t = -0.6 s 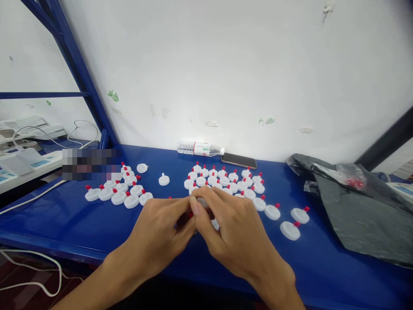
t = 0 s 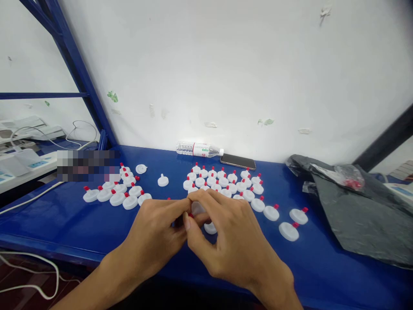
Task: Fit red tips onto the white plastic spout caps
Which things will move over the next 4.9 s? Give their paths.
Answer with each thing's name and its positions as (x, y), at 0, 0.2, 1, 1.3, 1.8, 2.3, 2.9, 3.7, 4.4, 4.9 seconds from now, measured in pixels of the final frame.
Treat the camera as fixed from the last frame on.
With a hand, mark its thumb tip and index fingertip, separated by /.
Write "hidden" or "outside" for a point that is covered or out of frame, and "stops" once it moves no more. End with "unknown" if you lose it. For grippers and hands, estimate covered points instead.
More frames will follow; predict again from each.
white spout cap: (198, 208) (198, 208) hidden hidden hidden (256, 218) (256, 224) (248, 227) (248, 227) hidden
white spout cap: (163, 181) (163, 181) (163, 181) (163, 181) (163, 181) (163, 181) (162, 182) (174, 182) (221, 185) (219, 189)
left hand: (184, 209)/(182, 231) (188, 209)/(184, 229) (197, 201)/(182, 219) (193, 198)/(179, 218) (155, 167)/(149, 178) (152, 175)/(155, 173) (162, 179)/(163, 178) (175, 175)/(178, 177) (140, 168)/(145, 170) (137, 172)/(141, 176)
right hand: (188, 220)/(186, 215) (189, 218)/(187, 213) (266, 176)/(262, 187) (262, 189)/(257, 191) (256, 195)/(253, 203) (250, 205)/(250, 219) (251, 209)/(248, 222) (236, 196)/(233, 191) (222, 193)/(222, 180) (218, 195)/(218, 181)

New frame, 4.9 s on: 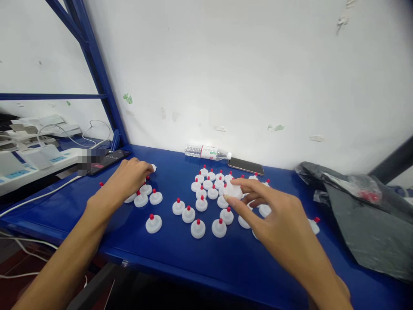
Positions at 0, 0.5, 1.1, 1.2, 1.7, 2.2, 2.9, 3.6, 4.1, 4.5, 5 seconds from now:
white spout cap: (233, 192) (230, 195) (230, 194) (230, 194) (220, 204) (213, 211) (182, 188) (184, 195) stops
white spout cap: (153, 168) (153, 168) (153, 168) (153, 168) (153, 168) (153, 168) (153, 168) (151, 169) (194, 173) (232, 190) (231, 198)
small red tip: hidden hidden hidden hidden (199, 186) (212, 201) (196, 194) (184, 188) stops
left hand: (148, 171)/(151, 175) (149, 177)/(154, 178) (146, 176)/(153, 177) (147, 175)/(154, 175) (199, 187)/(201, 182) (212, 202)/(214, 200) (186, 181)/(188, 181) (162, 164)/(159, 156) (198, 178)/(198, 173) (204, 177)/(207, 168) (143, 177)/(147, 173)
right hand: (230, 198)/(230, 184) (228, 199)/(228, 186) (228, 199)/(228, 187) (228, 198)/(228, 187) (216, 211)/(215, 197) (207, 221)/(207, 207) (227, 194)/(222, 185) (225, 196)/(220, 202) (215, 202)/(219, 171) (226, 195)/(224, 187) (224, 200)/(221, 193)

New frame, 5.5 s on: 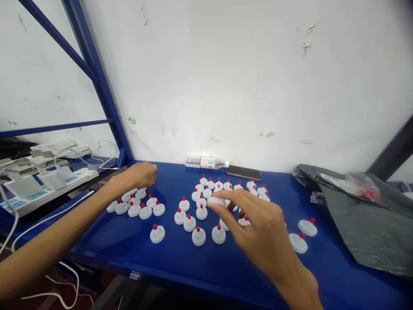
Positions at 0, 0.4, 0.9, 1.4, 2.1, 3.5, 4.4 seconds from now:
white spout cap: (216, 202) (201, 219) (186, 224) (188, 227) (169, 193) hidden hidden
white spout cap: (159, 209) (159, 209) (159, 209) (159, 209) (159, 209) hidden (174, 210)
small red tip: hidden (189, 202) (192, 215) (194, 222) hidden hidden hidden
left hand: (154, 180)/(155, 180) (190, 203)/(195, 203) (186, 214)/(198, 218) (195, 218)/(197, 217) (172, 188)/(172, 189) unknown
right hand: (216, 206)/(214, 199) (202, 228)/(196, 225) (197, 237)/(188, 232) (199, 239)/(193, 232) (213, 211)/(207, 211) (250, 210)/(253, 194) (304, 179)/(286, 176)

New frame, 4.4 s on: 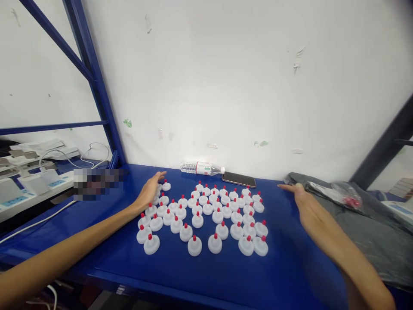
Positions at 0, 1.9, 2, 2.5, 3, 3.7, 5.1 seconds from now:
white spout cap: (151, 210) hidden (158, 214) (159, 217) (162, 211) (162, 210) (163, 205)
right hand: (297, 189)/(280, 185) (274, 221)/(270, 216) stops

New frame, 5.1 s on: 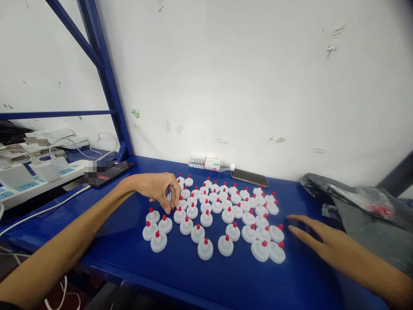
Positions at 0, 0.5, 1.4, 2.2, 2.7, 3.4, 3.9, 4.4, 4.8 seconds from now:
left hand: (170, 216)/(174, 210) (174, 217)/(177, 207) (175, 209)/(178, 205) (176, 189)/(177, 190) (172, 183)/(175, 187) (171, 192)/(168, 196) (174, 196)/(170, 198) (174, 196)/(170, 196) (175, 166)/(166, 174)

